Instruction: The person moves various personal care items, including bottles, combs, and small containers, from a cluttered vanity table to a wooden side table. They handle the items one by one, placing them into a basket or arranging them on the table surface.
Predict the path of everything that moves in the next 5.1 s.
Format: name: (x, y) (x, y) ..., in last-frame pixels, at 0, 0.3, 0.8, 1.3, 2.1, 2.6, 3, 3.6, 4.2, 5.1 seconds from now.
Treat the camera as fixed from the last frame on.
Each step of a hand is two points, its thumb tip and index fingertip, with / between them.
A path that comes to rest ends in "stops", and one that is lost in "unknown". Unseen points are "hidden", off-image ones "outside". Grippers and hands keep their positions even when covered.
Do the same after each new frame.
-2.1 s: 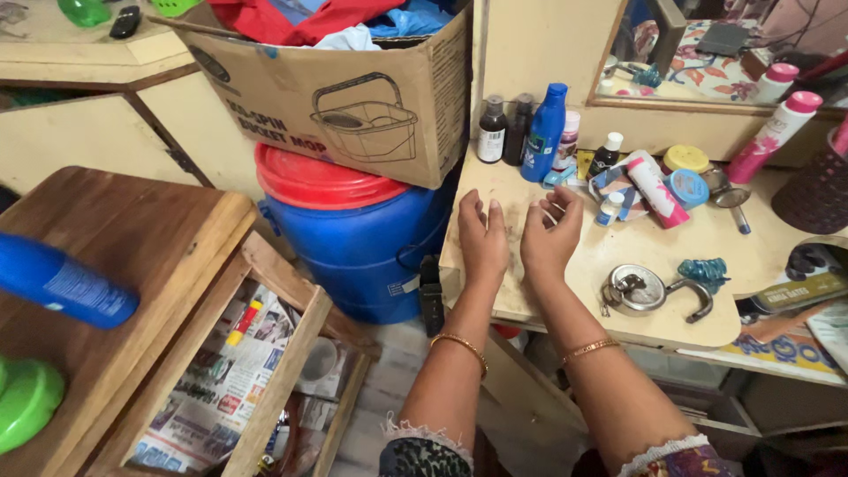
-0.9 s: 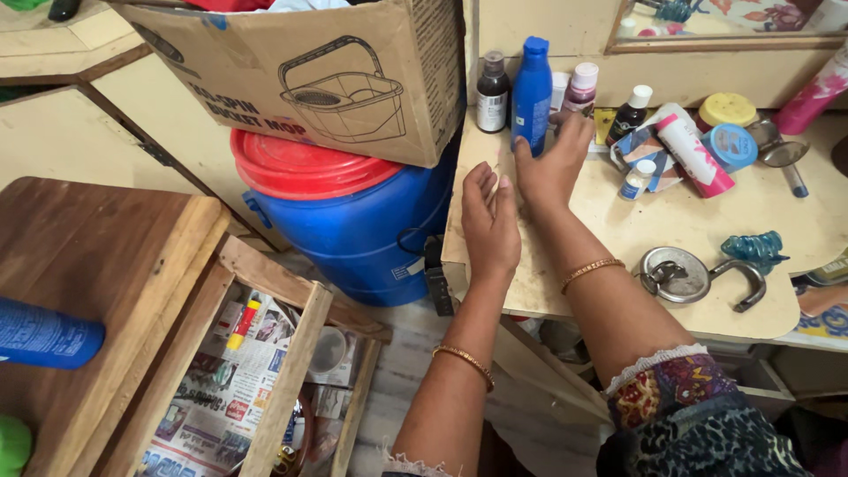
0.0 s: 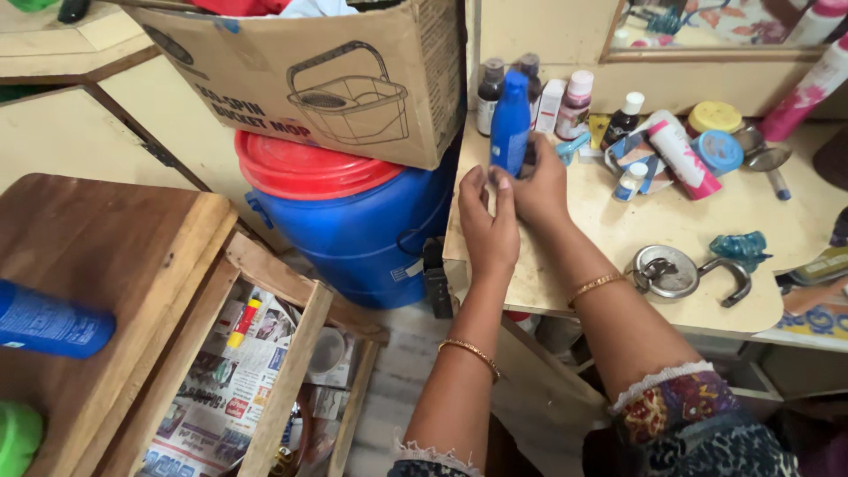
blue oil bottle: (510, 126) (503, 162) (516, 212) (383, 276) (97, 210) (61, 245) (52, 267) stops
small light blue hair clip: (571, 148) (571, 148) (571, 148) (571, 148) (571, 148) (571, 148) (571, 148) (571, 148) (571, 148) (552, 199)
left hand: (505, 182)/(479, 167) (528, 196)/(473, 167) (534, 240)/(490, 212) (432, 283)/(381, 252) (167, 325)/(131, 303) (204, 326)/(172, 305) (205, 326)/(181, 308) (375, 286)/(352, 268) (530, 227)/(504, 200) (539, 238)/(529, 205)
right hand: (494, 169)/(516, 140) (494, 202)/(511, 175) (506, 248)/(526, 218) (419, 290)/(421, 247) (195, 235)/(211, 191) (168, 265)/(179, 219) (202, 263)/(203, 226) (483, 219)/(483, 209) (570, 199)/(580, 181) (547, 201)/(551, 185)

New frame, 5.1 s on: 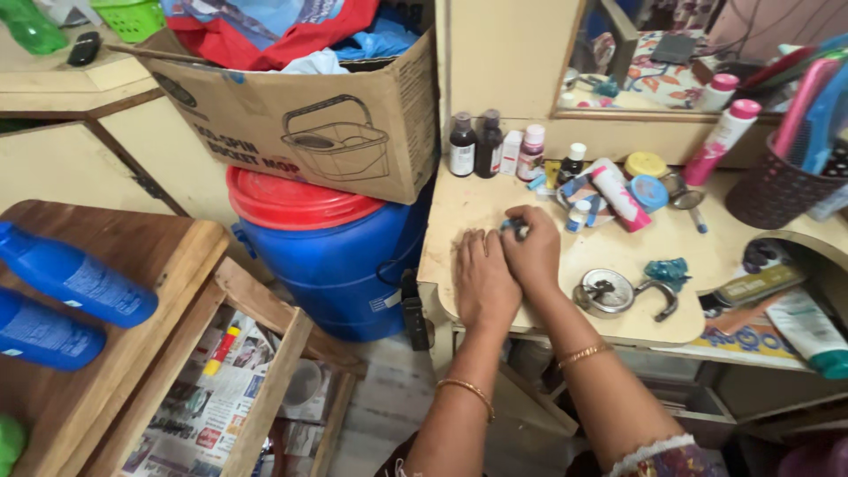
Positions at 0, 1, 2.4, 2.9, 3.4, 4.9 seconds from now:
small light blue hair clip: (513, 227) hidden (232, 370) (144, 408) (53, 422) hidden
brown woven basket with combs: (778, 186) (778, 186) (323, 325) (95, 448) outside outside
large light green plastic bottle: (9, 445) (9, 445) (9, 445) (9, 445) outside outside
left hand: (501, 259)/(492, 231) (512, 264)/(513, 247) (238, 392)/(201, 361) outside (19, 379)/outside outside
right hand: (508, 228)/(510, 215) (765, 189)/(847, 154) (381, 357)/(368, 327) (217, 422)/(203, 398) (122, 420)/(91, 393) outside

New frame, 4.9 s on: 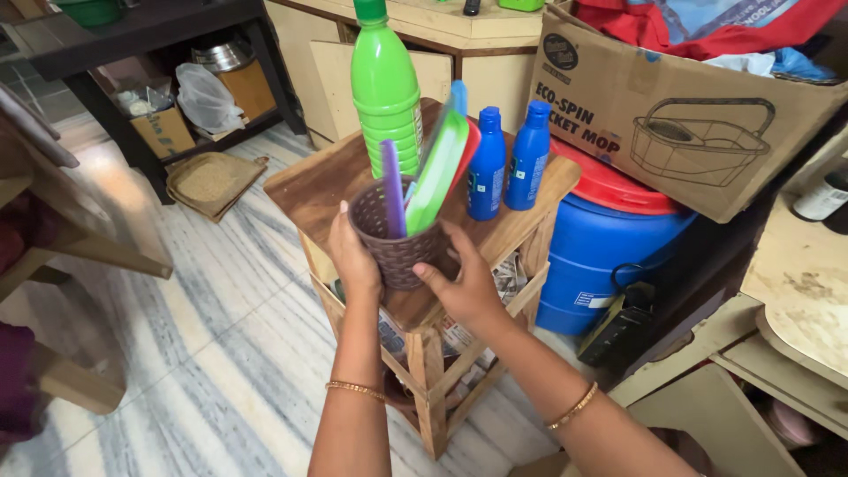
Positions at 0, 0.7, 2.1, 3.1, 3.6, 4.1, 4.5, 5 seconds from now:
round steel padlock with keys: outside outside outside (513, 270) (476, 249) (489, 249) stops
left hand: (341, 207)/(368, 205) (462, 268)/(435, 259) outside (514, 296)/(494, 243) (478, 276)/(464, 243) (547, 313)/(561, 279) (833, 372)/outside outside
right hand: (414, 266)/(437, 218) (526, 254)/(530, 228) outside (514, 298)/(517, 255) (489, 293)/(487, 262) (546, 300)/(538, 274) outside outside

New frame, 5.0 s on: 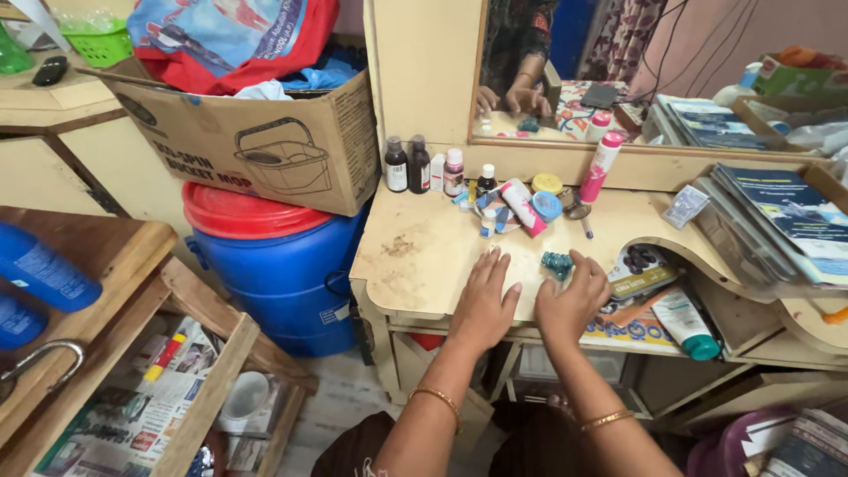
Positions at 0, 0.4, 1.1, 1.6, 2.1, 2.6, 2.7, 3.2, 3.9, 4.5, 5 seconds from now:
teal hair claw clip: (556, 265) (500, 276) (170, 297) outside outside outside outside outside hidden hidden outside
left hand: (517, 286)/(505, 255) (488, 281)/(483, 248) (167, 308)/(140, 273) outside outside outside outside outside outside outside outside
right hand: (552, 282)/(572, 256) (501, 286)/(502, 264) (206, 307)/(199, 269) outside outside outside outside outside outside outside outside

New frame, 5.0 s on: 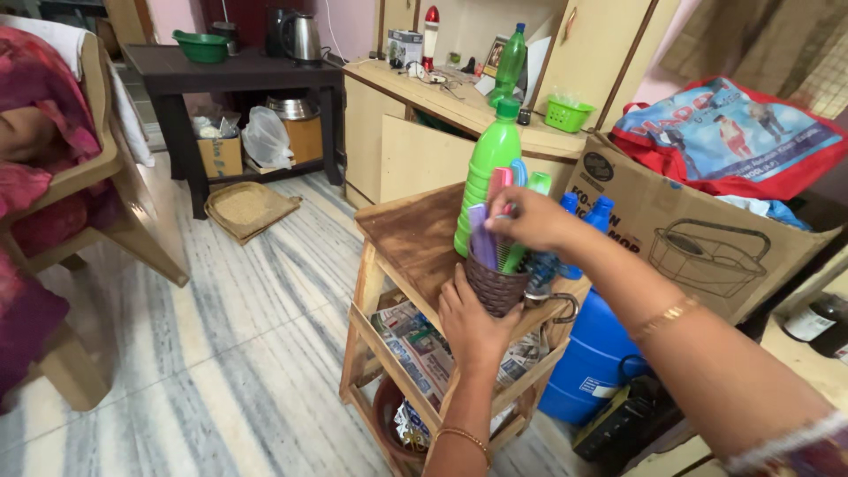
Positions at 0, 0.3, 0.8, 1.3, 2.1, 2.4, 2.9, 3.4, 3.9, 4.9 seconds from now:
small light blue hair clip: hidden (544, 227) (530, 257) (517, 263) (521, 279) stops
left hand: (520, 307)/(456, 264) (517, 303)/(452, 260) (518, 302)/(448, 261) (517, 302)/(448, 261) (511, 306)/(430, 262) (560, 330)/(535, 305) outside/(830, 462) outside outside outside
right hand: (483, 226)/(493, 222) (535, 242)/(541, 215) (524, 272)/(522, 243) (519, 261)/(515, 256) (538, 265)/(532, 243) (641, 289)/(637, 277) outside outside outside outside

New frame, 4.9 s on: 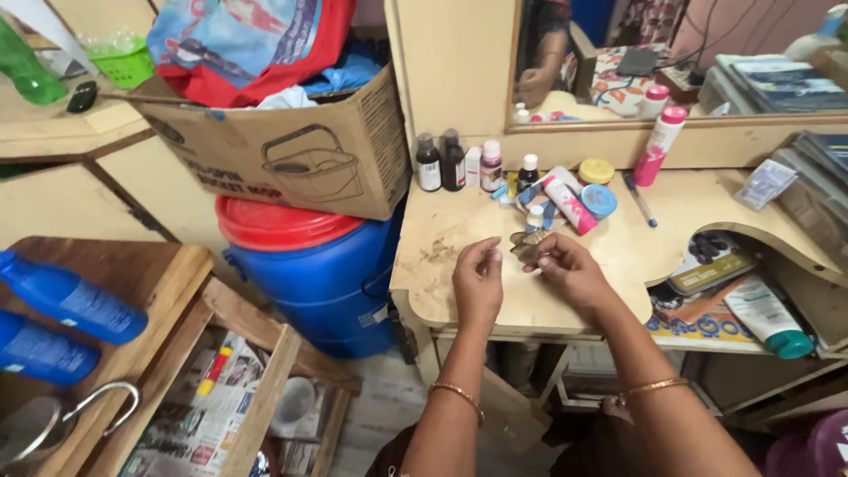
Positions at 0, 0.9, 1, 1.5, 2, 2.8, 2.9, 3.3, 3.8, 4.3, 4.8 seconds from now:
brown hair clip: (529, 248) (523, 255) (524, 256) (527, 263) (529, 265) (502, 355) (493, 393) outside outside outside outside
left hand: (499, 253)/(499, 241) (513, 272)/(514, 249) (515, 273)/(516, 250) (521, 279)/(517, 247) (524, 279)/(520, 254) (506, 365)/(492, 337) (501, 401)/(480, 379) outside outside outside outside
right hand: (539, 261)/(538, 255) (531, 279)/(534, 233) (532, 280)/(526, 232) (536, 274)/(526, 247) (540, 278)/(524, 239) (516, 351)/(498, 316) (510, 377)/(489, 337) outside/(455, 447) outside/(392, 460) outside/(255, 402) (11, 475)/outside

